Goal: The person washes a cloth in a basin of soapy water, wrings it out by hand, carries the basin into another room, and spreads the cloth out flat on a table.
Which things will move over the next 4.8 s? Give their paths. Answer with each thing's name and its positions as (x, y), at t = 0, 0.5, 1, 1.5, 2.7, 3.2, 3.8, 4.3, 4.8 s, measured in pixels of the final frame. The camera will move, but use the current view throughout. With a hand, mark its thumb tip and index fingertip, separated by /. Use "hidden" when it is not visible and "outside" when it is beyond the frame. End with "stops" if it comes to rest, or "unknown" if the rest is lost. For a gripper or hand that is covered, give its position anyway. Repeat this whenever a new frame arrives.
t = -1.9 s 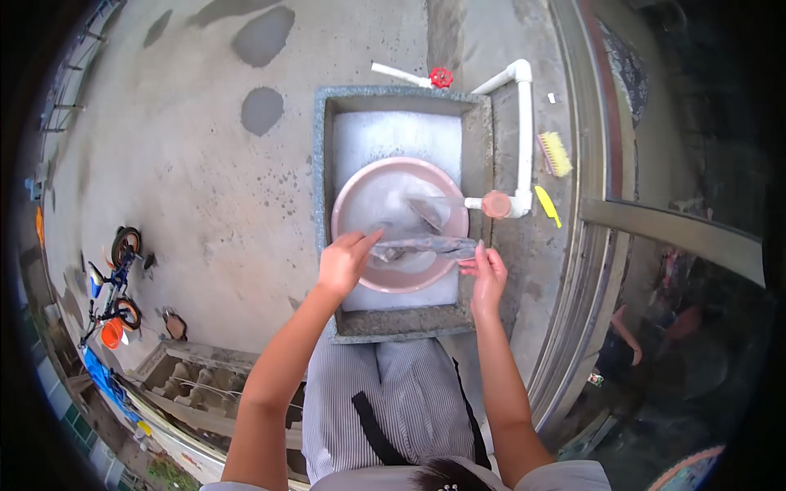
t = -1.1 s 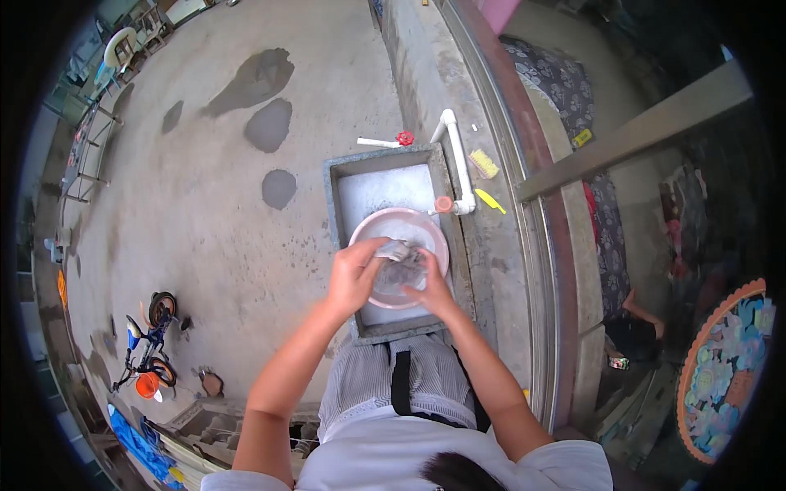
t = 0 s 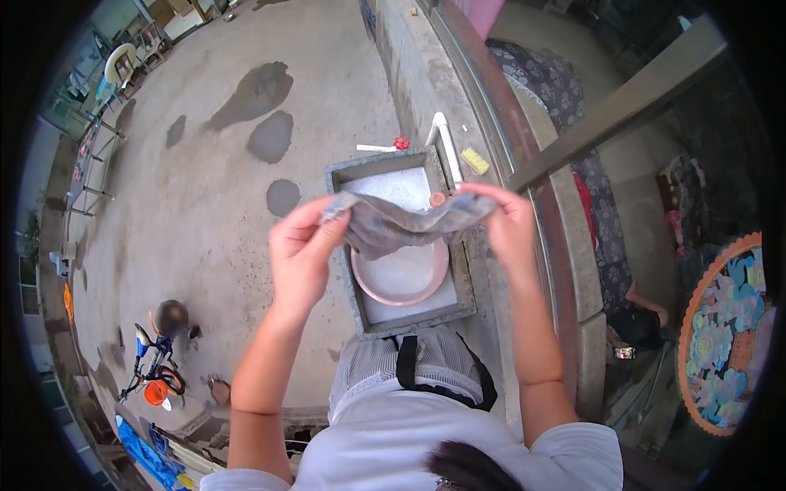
wet grey cloth: (399, 223) (402, 239) (397, 244) (394, 238) (391, 239) (392, 244) (400, 250) (391, 245) (394, 246)
left hand: (339, 216)/(346, 201) (388, 243)/(388, 246) (392, 251)/(389, 250) (378, 234)/(376, 235) (380, 241)/(377, 242) (384, 259)/(383, 265) (397, 275)/(395, 270) (388, 254)/(387, 253) (389, 256)/(389, 253)
right hand: (483, 200)/(464, 187) (421, 237)/(421, 232) (395, 239)/(398, 238) (406, 225)/(410, 225) (398, 235)/(401, 232) (400, 244)/(405, 239) (411, 253)/(417, 249) (399, 243)/(399, 238) (399, 246)/(402, 242)

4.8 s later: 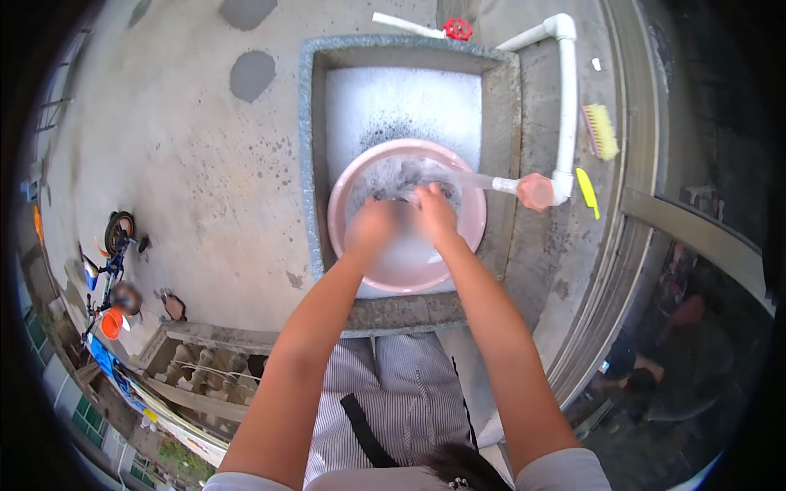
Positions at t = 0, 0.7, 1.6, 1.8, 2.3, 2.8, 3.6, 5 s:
wet grey cloth: (403, 203) hidden hidden hidden hidden (134, 477) hidden outside

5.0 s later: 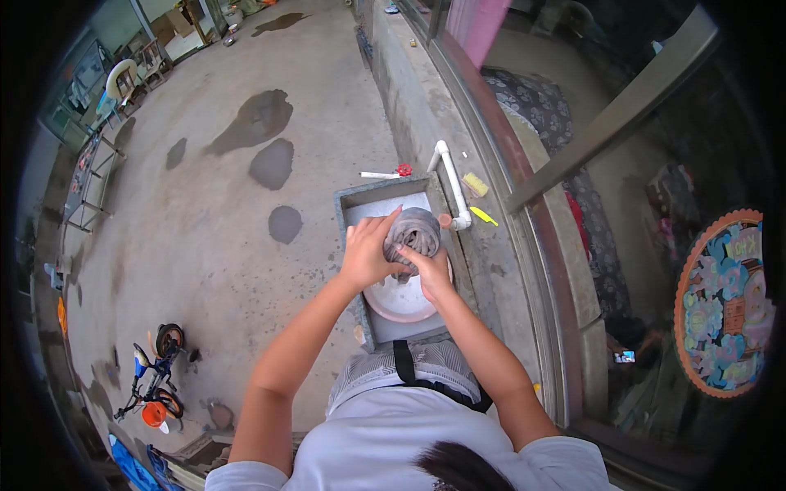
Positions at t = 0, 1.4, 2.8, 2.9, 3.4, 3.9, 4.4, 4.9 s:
wet grey cloth: (414, 238) (420, 243) (415, 258) (414, 261) (379, 298) (382, 315) (372, 328) (370, 328)
pink and white plastic basin: (404, 284) (404, 284) (404, 284) (404, 284) (405, 279) (405, 279) (408, 272) (436, 280)
left hand: (400, 277)/(397, 207) (404, 252)/(409, 232) (399, 227)/(402, 227) (402, 231)/(405, 229) (359, 278)/(364, 276) (359, 296)/(364, 293) (351, 308)/(355, 306) (352, 305)/(359, 304)
right hand: (402, 247)/(409, 231) (433, 257)/(434, 249) (421, 273)/(408, 271) (418, 271)/(405, 274) (441, 295)/(449, 306) (433, 295)/(437, 298) (430, 285)/(432, 285) (441, 292)/(447, 299)

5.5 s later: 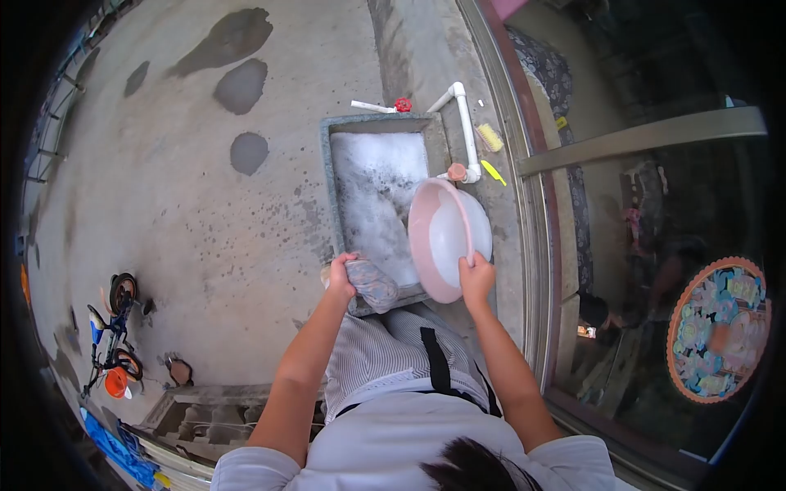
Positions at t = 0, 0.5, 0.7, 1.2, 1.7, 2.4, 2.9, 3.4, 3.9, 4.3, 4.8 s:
wet grey cloth: (370, 284) (340, 293) (331, 297) (335, 299) (333, 288) (333, 282) (329, 282) (346, 284) (355, 321) (353, 312) (368, 283)
pink and white plastic basin: (448, 241) (414, 231) (403, 200) (403, 190) (420, 217) (418, 209) (395, 163) (420, 213) (403, 237) (395, 231) (410, 211)
left hand: (353, 256)/(361, 254) (316, 268)/(322, 263) (304, 275)/(310, 270) (307, 277)/(314, 271) (307, 264)/(312, 259) (306, 259)/(316, 255) (302, 259)/(311, 254) (321, 258)/(330, 254) (350, 287)/(355, 277) (358, 263)/(363, 266) (377, 245)/(376, 247)
right hand: (466, 260)/(469, 265) (432, 233)/(437, 234) (423, 204)/(429, 206) (427, 197)/(434, 200) (442, 226)/(447, 231) (435, 214)/(440, 218) (414, 194)/(418, 198) (473, 235)/(476, 234) (450, 268)/(450, 261) (432, 265)/(434, 254) (440, 255)/(438, 244)

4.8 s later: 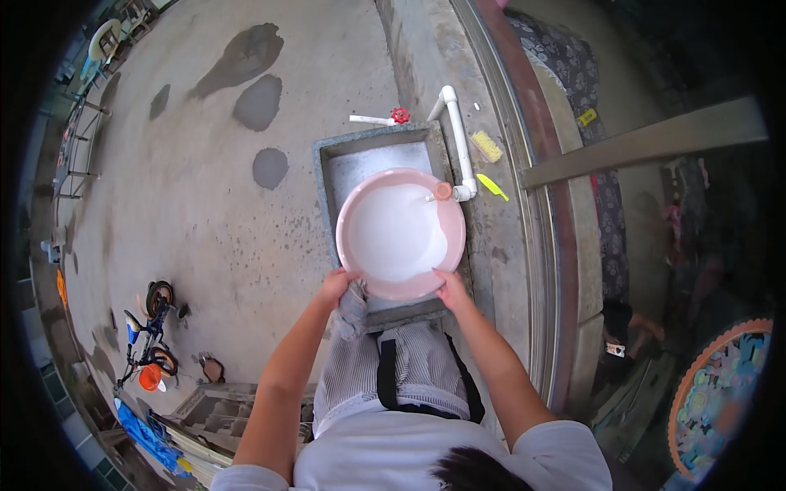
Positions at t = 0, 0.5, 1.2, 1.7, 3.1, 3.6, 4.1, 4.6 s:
wet grey cloth: (351, 309) (332, 316) (310, 322) (305, 326) (305, 332) (304, 332) (357, 315) (366, 319)
pink and white plastic basin: (400, 233) (405, 251) (405, 216) (398, 225) (353, 240) (362, 239) (397, 225) (394, 238)
left hand: (359, 273)/(362, 272) (322, 279)/(320, 272) (290, 291)/(299, 287) (283, 298)/(293, 294) (284, 304)/(294, 299) (287, 290)/(300, 282) (369, 269)/(375, 281) (371, 281)/(371, 286)
right hand: (434, 279)/(435, 266) (434, 288)/(434, 281) (429, 265)/(430, 259) (426, 271)/(426, 265) (396, 287)/(388, 287) (402, 287)/(398, 283) (430, 268)/(431, 261) (427, 270)/(429, 264)

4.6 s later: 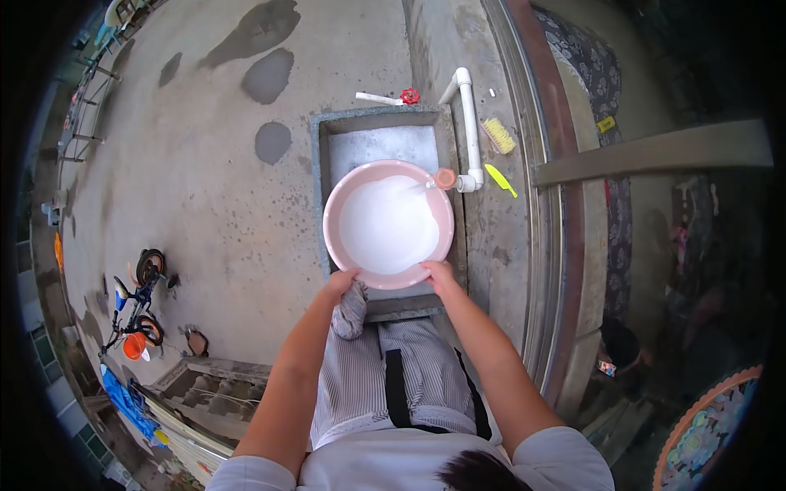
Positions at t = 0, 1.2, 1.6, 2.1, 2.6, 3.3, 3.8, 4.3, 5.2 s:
wet grey cloth: (350, 309) (357, 283) (356, 278) (349, 272) (315, 282) (310, 282) (307, 287) (309, 302) (347, 291)
pink and white plastic basin: (388, 225) (367, 183) (376, 188) (369, 186) (329, 192) (325, 198) (320, 200) (326, 209) (404, 211)
left hand: (359, 269)/(359, 274) (356, 246)/(358, 244) (355, 241)/(356, 242) (348, 238)/(349, 239) (308, 249)/(309, 247) (306, 253)/(308, 251) (302, 258)/(305, 256) (305, 271)/(309, 267) (358, 256)/(360, 255)
right hand: (420, 264)/(424, 257) (427, 242)/(419, 227) (392, 203)/(396, 193) (389, 201)/(393, 189) (382, 189)/(387, 175) (379, 173)/(391, 168) (390, 176)/(388, 181) (398, 182)/(394, 188) (423, 269)/(420, 264)

